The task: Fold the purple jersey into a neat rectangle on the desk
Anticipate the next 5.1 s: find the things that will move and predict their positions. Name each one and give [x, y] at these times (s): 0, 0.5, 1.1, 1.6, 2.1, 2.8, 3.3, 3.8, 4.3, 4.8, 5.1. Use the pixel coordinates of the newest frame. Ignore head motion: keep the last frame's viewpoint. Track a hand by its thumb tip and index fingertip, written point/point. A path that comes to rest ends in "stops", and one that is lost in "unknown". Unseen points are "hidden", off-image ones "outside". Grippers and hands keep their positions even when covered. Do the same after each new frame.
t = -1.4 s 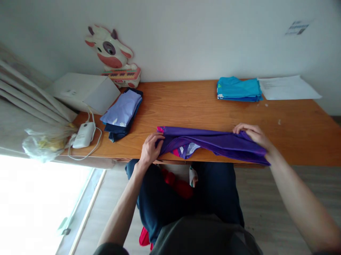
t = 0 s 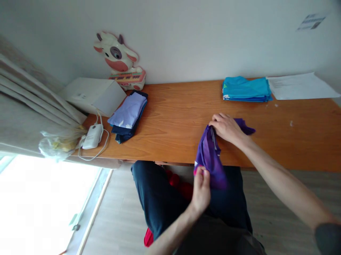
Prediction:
purple jersey: [211, 147] [207, 148] [210, 155] [226, 153] [224, 150] [220, 154] [220, 152] [220, 149] [219, 149] stops
left hand: [207, 167]/[206, 170] [218, 164]/[219, 163] [221, 170]/[222, 170] [228, 181]/[235, 181] [213, 158]/[220, 153] [210, 184]/[217, 184] [204, 148]/[204, 135] [198, 130]/[195, 118] [198, 130]/[192, 118] stops
right hand: [212, 127]/[208, 129] [220, 149]/[220, 142] [220, 155]/[223, 158] [234, 120]/[236, 124] [230, 157]/[228, 148] [230, 144]/[227, 132] [251, 150]/[250, 137] [240, 134]/[251, 121] [255, 127]/[248, 125] [241, 126]/[243, 115] [243, 122]/[244, 114]

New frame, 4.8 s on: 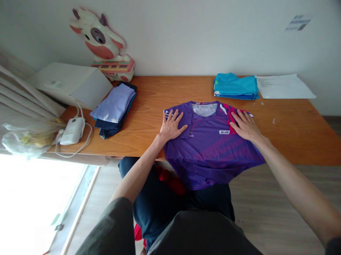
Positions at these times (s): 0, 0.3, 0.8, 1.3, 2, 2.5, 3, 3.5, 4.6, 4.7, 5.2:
left hand: [187, 126]/[183, 113] [187, 126]/[183, 113] [187, 126]/[183, 113] [187, 126]/[182, 113] [187, 125]/[182, 113] [187, 125]/[183, 113] [187, 125]/[182, 113] [184, 124]/[178, 111] [186, 124]/[179, 112] [186, 124]/[178, 112] [162, 159]/[159, 159]

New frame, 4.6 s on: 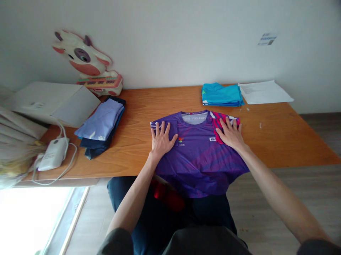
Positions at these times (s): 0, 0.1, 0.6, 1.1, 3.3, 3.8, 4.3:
purple jersey: [198, 152] [198, 151] [200, 151] [202, 156] [203, 167] [204, 174] [201, 150]
left hand: [177, 135]/[169, 123] [177, 135]/[168, 123] [154, 177]/[151, 177] [179, 186]/[180, 185] [141, 211]/[144, 213] [142, 201]/[143, 198] [154, 126]/[153, 127]
right hand: [217, 129]/[221, 119] [216, 129]/[220, 119] [263, 166]/[262, 165] unknown

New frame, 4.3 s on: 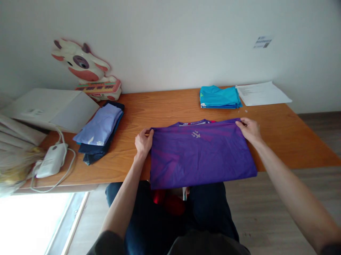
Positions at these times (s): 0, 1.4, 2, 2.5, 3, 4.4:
purple jersey: [200, 154] [198, 152] [200, 152] [196, 152] [196, 149] [172, 147]
left hand: [152, 131]/[152, 131] [139, 168]/[139, 163] [159, 192]/[154, 180] [145, 176]/[144, 173] [144, 176]/[143, 169] [110, 164]/[110, 165]
right hand: [235, 123]/[236, 124] [261, 147]/[262, 146] [254, 181]/[258, 167] [256, 168]/[260, 162] [256, 170]/[260, 164] [229, 146]/[232, 145]

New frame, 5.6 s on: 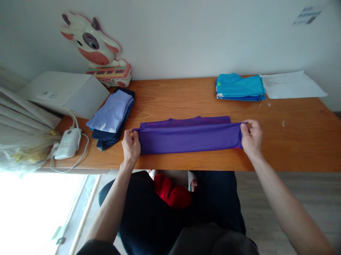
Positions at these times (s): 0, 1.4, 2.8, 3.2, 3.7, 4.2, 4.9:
purple jersey: [189, 136] [187, 131] [187, 132] [187, 132] [186, 133] [183, 147] [187, 147]
left hand: [136, 132]/[136, 133] [141, 124]/[144, 122] [174, 130]/[171, 119] [174, 131]/[169, 118] [160, 130]/[153, 120] [157, 142]/[151, 129] [133, 168]/[115, 164]
right hand: [242, 124]/[243, 123] [229, 117]/[236, 112] [183, 131]/[184, 119] [216, 130]/[220, 118] [214, 131]/[218, 119] [213, 145]/[216, 130] [164, 147]/[162, 133]

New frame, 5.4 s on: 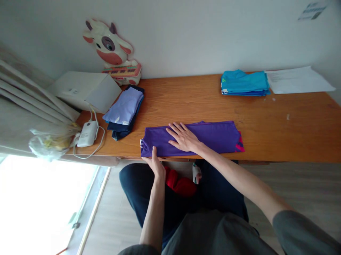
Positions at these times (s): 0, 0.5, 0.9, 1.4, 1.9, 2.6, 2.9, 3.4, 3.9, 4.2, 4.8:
purple jersey: [192, 139] [192, 140] [192, 142] [187, 147] [199, 144] [208, 141] stops
right hand: [169, 142]/[166, 129] [169, 146]/[166, 132] [170, 147]/[163, 136] [196, 132]/[186, 131] unknown

